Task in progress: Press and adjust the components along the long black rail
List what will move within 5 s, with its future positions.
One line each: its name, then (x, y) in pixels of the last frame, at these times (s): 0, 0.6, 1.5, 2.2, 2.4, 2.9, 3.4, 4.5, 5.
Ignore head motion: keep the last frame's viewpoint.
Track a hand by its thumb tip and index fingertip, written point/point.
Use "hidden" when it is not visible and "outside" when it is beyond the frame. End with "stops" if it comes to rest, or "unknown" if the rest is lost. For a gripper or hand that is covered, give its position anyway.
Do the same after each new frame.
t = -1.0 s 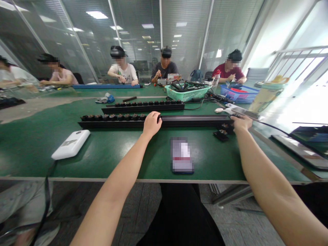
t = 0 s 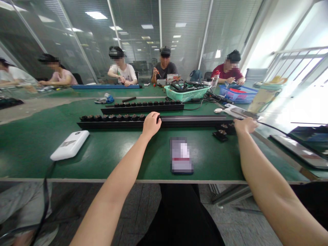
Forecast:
left hand: (159, 119)/(161, 115) (159, 119)/(161, 115) (152, 116)/(156, 113) (151, 118)/(151, 118) stops
right hand: (236, 121)/(246, 119) (238, 116)/(249, 111) (160, 118)/(160, 115) (157, 119)/(156, 117) (157, 119)/(156, 117) (157, 119)/(157, 117) stops

